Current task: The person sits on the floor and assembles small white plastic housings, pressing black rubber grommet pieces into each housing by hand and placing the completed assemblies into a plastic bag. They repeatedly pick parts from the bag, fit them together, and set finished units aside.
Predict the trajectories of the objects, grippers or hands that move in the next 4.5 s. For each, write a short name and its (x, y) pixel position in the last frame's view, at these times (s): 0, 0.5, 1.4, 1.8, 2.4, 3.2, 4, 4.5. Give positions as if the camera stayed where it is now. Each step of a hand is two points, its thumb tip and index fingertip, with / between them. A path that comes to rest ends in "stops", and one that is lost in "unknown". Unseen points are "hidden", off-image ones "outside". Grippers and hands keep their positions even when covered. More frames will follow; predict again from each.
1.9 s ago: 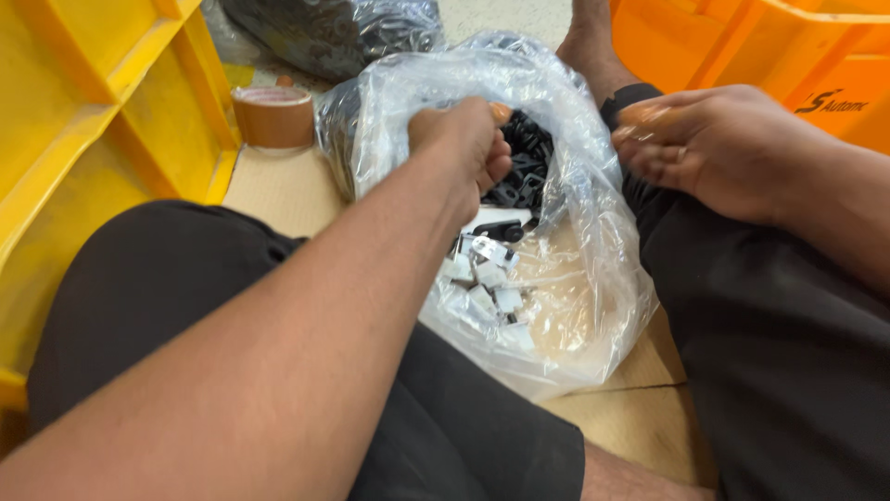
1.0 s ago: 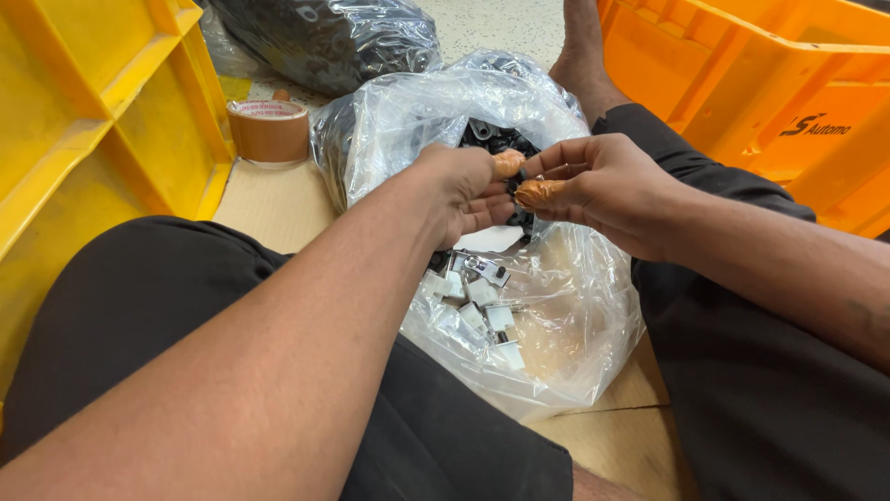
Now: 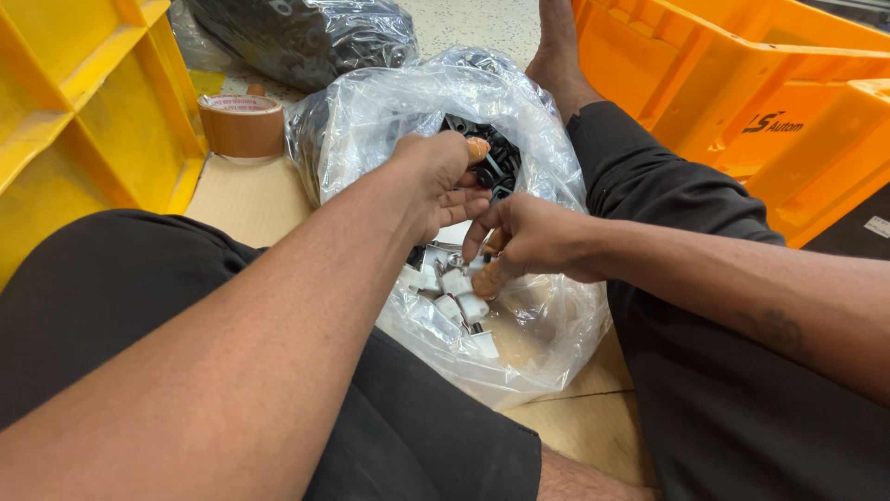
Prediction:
black rubber grommet: (485, 171) (530, 181) (552, 132) (534, 129) (534, 134) (572, 152) (552, 175) (550, 148)
white plastic housing with metal tab: (480, 262) (583, 186) (580, 152) (573, 153) (571, 144) (573, 183) (574, 143) (556, 117)
left hand: (481, 146)/(484, 164) (527, 154)/(534, 173) (536, 142)/(546, 137) (550, 147)/(553, 147) (536, 151)/(533, 139) (547, 165)/(560, 146) (547, 157)/(553, 157) (539, 115)/(546, 110)
right hand: (483, 293)/(473, 265) (582, 190)/(570, 161) (594, 166)/(580, 145) (582, 164)/(565, 143) (577, 153)/(569, 139) (587, 173)/(556, 179) (583, 158)/(574, 149) (582, 137)/(568, 131)

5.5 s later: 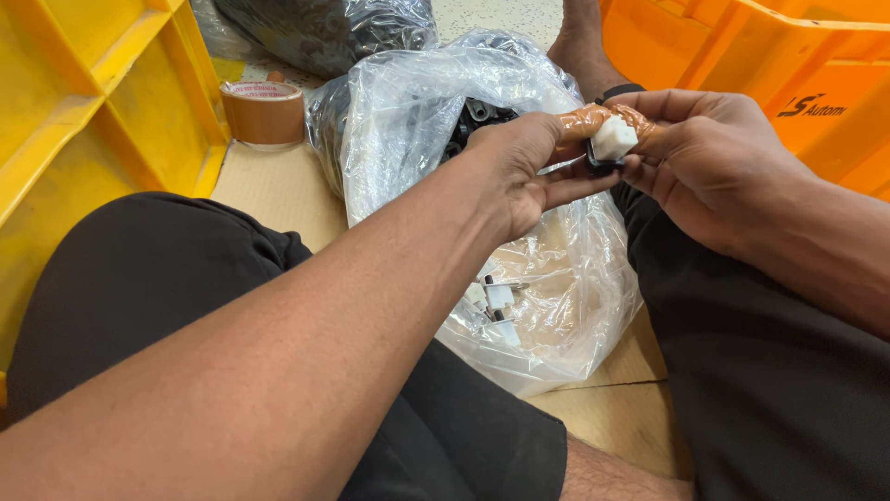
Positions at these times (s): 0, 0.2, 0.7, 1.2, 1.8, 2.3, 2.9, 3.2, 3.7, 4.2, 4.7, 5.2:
black rubber grommet: (602, 163) (599, 176) (600, 197) (562, 166) (590, 167) (608, 178) (609, 164) (610, 177) hidden hidden hidden hidden
white plastic housing with metal tab: (612, 139) (610, 153) (612, 180) (565, 146) (561, 130) (580, 143) (586, 138) (586, 139) hidden hidden hidden hidden
left hand: (593, 117)/(601, 130) (601, 124)/(611, 131) (609, 150)/(611, 167) (559, 106)/(573, 158) (570, 144)/(581, 136) (599, 162)/(611, 158) (597, 158)/(604, 162) (605, 157)/(612, 159) (553, 116)/(555, 124) (488, 153)/(487, 154) (469, 197)/(472, 184) (467, 222)/(459, 217)
right hand: (628, 125)/(613, 112) (634, 98)/(594, 121) (613, 124)/(591, 128) (614, 141)/(598, 148) (603, 132)/(587, 132) (601, 127)/(584, 131) (619, 116)/(596, 122) (613, 127)/(589, 122) (738, 1)/outside (563, 173)/(553, 170) (525, 240)/(509, 233) (532, 187)/(513, 179)

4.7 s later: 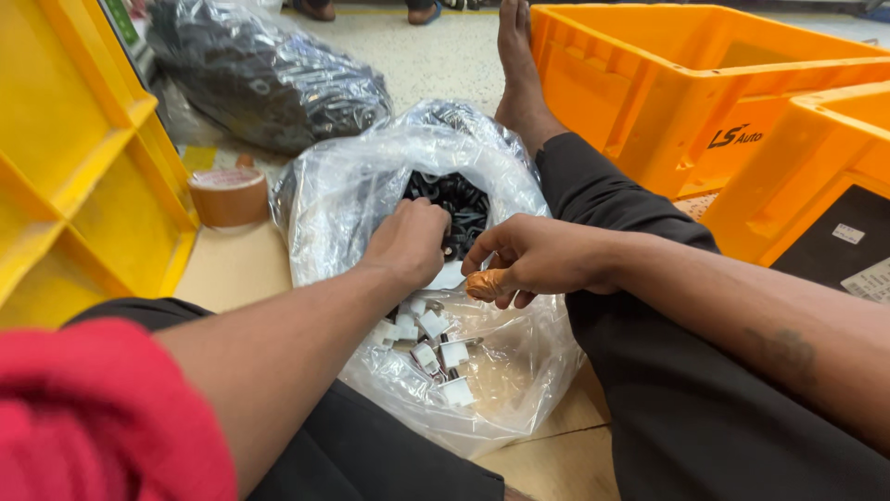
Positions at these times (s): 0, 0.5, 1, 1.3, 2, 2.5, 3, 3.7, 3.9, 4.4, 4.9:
black rubber grommet: hidden (375, 268) (434, 276) (581, 358) hidden (439, 81) (443, 132) (467, 136) (505, 141) (519, 116) (553, 146)
white plastic housing with metal tab: hidden hidden hidden hidden hidden hidden hidden (548, 174) (559, 145) (560, 135) (556, 184)
left hand: (434, 249)/(437, 236) (420, 282)/(413, 277) (464, 232)/(473, 272) (609, 339)/(631, 344) unknown
right hand: (483, 290)/(471, 283) (478, 243)/(464, 235) (528, 203)/(502, 188) outside outside (567, 264)/(531, 236) (466, 370)/(425, 343) (563, 196)/(540, 181) (575, 171)/(552, 144) (567, 150)/(552, 134) (579, 172)/(544, 182)

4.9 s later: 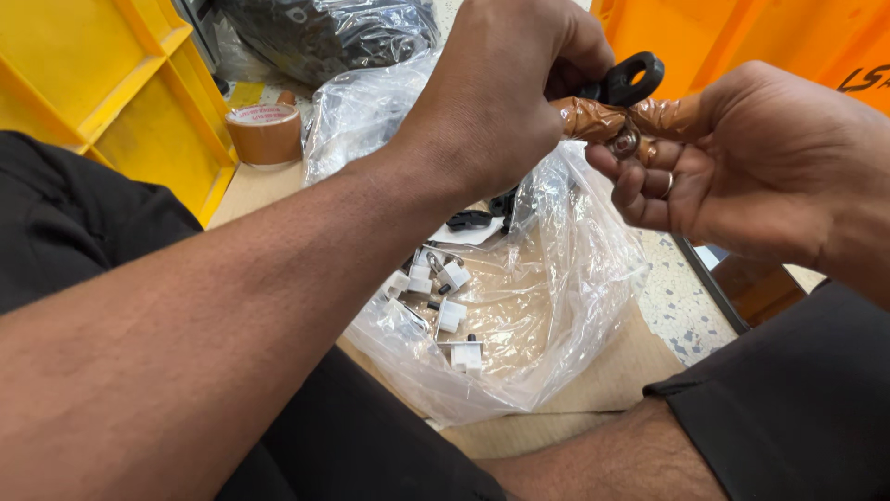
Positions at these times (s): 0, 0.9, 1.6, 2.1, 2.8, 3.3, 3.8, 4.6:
black rubber grommet: (626, 82) (587, 133) (601, 135) (611, 130) (617, 165) (591, 138) (598, 150) (624, 169)
white plastic housing with metal tab: (624, 132) (615, 81) (606, 100) (618, 95) (632, 139) (592, 125) (594, 121) (597, 114)
left hand: (604, 94)/(612, 72) (570, 114)/(581, 98) (579, 82)/(598, 109) (605, 70)/(620, 95) (615, 117)/(616, 138) (599, 89)/(595, 121) (580, 129)/(591, 144) (624, 132)/(618, 155)
right hand: (658, 118)/(611, 131) (638, 93)/(624, 88) (646, 54)/(613, 70) (661, 78)/(626, 82) (642, 79)/(612, 82) (639, 124)/(612, 137) (630, 124)/(603, 133) (632, 105)/(603, 112)

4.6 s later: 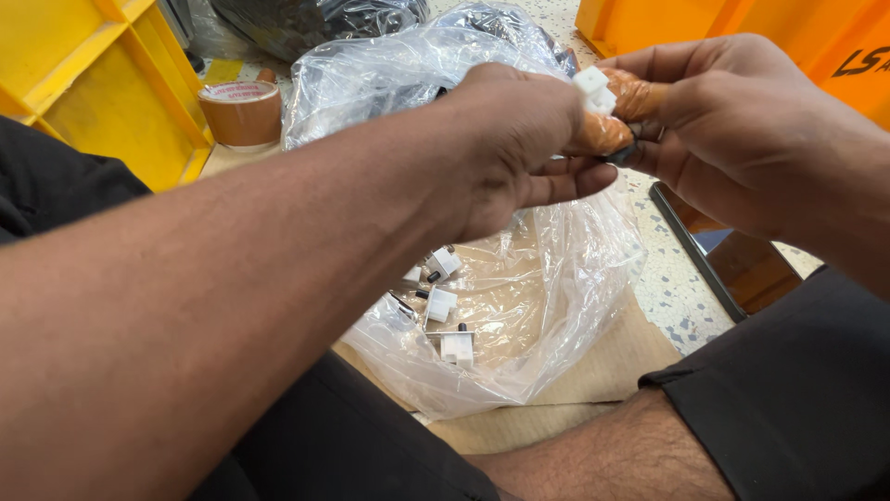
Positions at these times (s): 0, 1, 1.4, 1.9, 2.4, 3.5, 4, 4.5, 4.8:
black rubber grommet: hidden hidden hidden (450, 274) hidden (526, 125) (553, 64) (570, 60) (604, 29)
white plastic housing with metal tab: (444, 262) (444, 262) (444, 262) hidden hidden (637, 105) (626, 82) (625, 61) (613, 107)
left hand: (623, 109)/(616, 135) (468, 52)/(473, 70) (458, 201)/(455, 179) (435, 262)/(443, 259) (416, 263)/(420, 258) (567, 83)/(552, 108) (576, 79)/(586, 69) (573, 64)/(591, 78) (577, 60)/(584, 37)
right hand: (631, 83)/(599, 92) outside/(722, 9) (632, 97)/(598, 109) (649, 81)/(617, 97) (641, 78)/(611, 96) (635, 71)/(607, 106) (625, 97)/(608, 75) (630, 72)/(602, 60) (636, 67)/(593, 71)

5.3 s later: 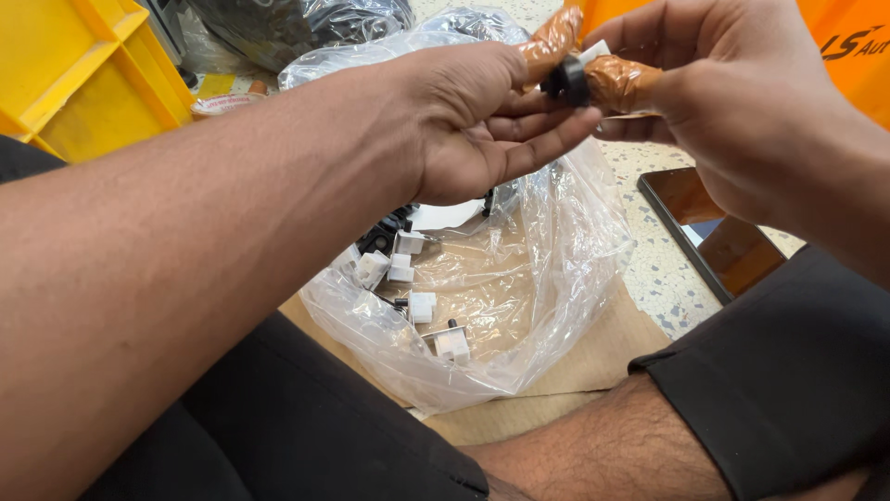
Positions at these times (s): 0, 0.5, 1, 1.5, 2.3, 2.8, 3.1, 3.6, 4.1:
black rubber grommet: (567, 81) (566, 106) (569, 86) (569, 131) (602, 131) (598, 168) (559, 144) (573, 99) (599, 136)
white plastic housing with metal tab: (594, 57) (596, 42) (584, 38) (576, 95) (609, 96) (610, 138) (570, 110) (566, 98) (562, 86)
left hand: (563, 59)/(577, 92) (554, 72)/(568, 59) (557, 44)/(582, 31) (549, 74)/(582, 98) (600, 81)/(613, 101) (594, 112)/(589, 145) (571, 82)/(578, 125) (562, 86)/(584, 100) (580, 104)/(594, 132)
right hand: (603, 70)/(585, 68) (616, 51)/(602, 53) (616, 75)/(585, 81) (639, 44)/(611, 64) (627, 58)/(588, 74) (615, 72)/(575, 78) (613, 82)/(582, 110) (605, 39)/(566, 81) (607, 88)/(576, 100)

